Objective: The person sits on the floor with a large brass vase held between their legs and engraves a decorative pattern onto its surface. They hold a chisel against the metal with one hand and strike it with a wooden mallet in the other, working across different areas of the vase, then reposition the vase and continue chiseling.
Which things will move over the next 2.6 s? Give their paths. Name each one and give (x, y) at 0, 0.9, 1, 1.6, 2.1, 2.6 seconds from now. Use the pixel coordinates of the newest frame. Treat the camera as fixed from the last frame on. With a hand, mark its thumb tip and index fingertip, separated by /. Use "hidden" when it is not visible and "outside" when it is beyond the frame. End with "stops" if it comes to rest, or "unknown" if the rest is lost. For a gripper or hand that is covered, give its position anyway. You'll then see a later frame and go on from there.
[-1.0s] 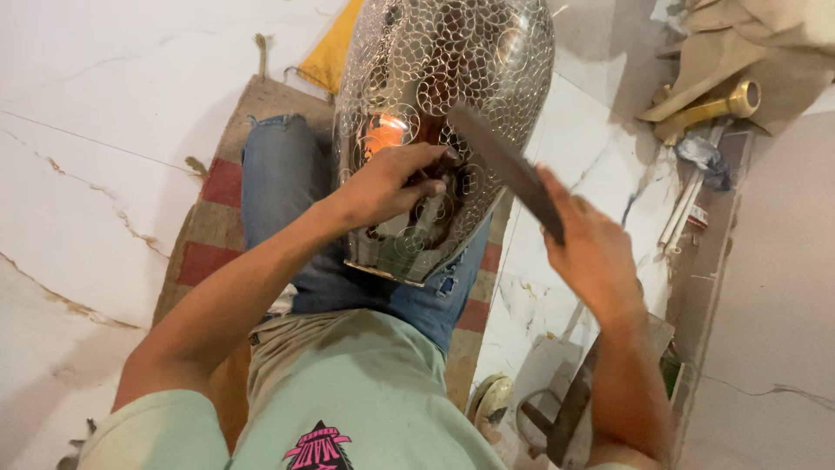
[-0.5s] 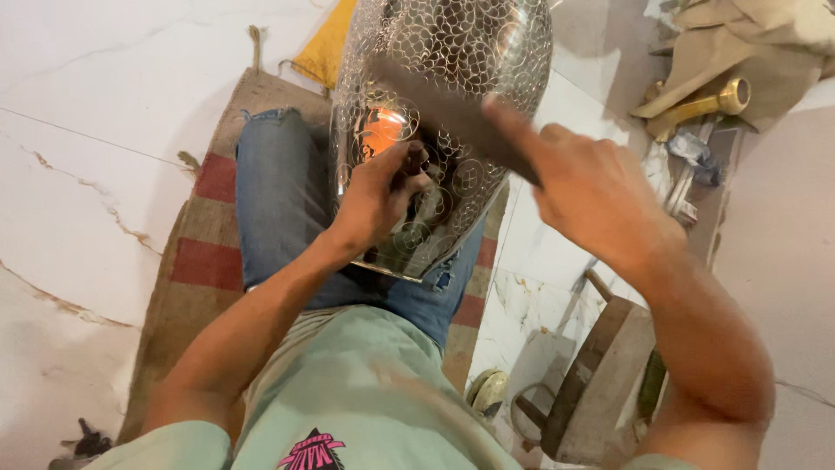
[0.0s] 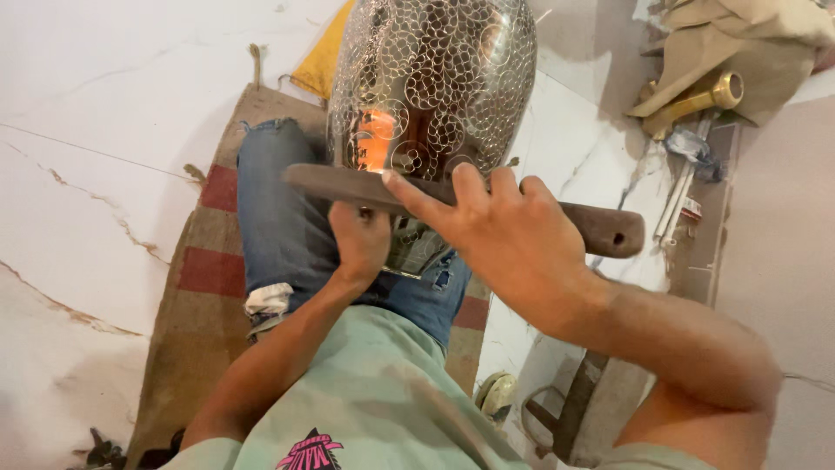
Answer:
flat dark wooden mallet: (463, 209) (454, 360) (459, 352) (460, 339) (467, 328) (468, 325)
small metal chisel: (365, 213) (205, 277) (211, 293) (252, 303) (278, 310) (246, 285)
left hand: (377, 183)/(372, 173) (204, 241)/(203, 229) (208, 255)/(204, 239) (349, 312)/(351, 296) (302, 320)/(296, 279) (252, 271)/(247, 262)
right hand: (480, 211)/(395, 175) (454, 312)/(487, 287) (456, 309)/(488, 284) stops

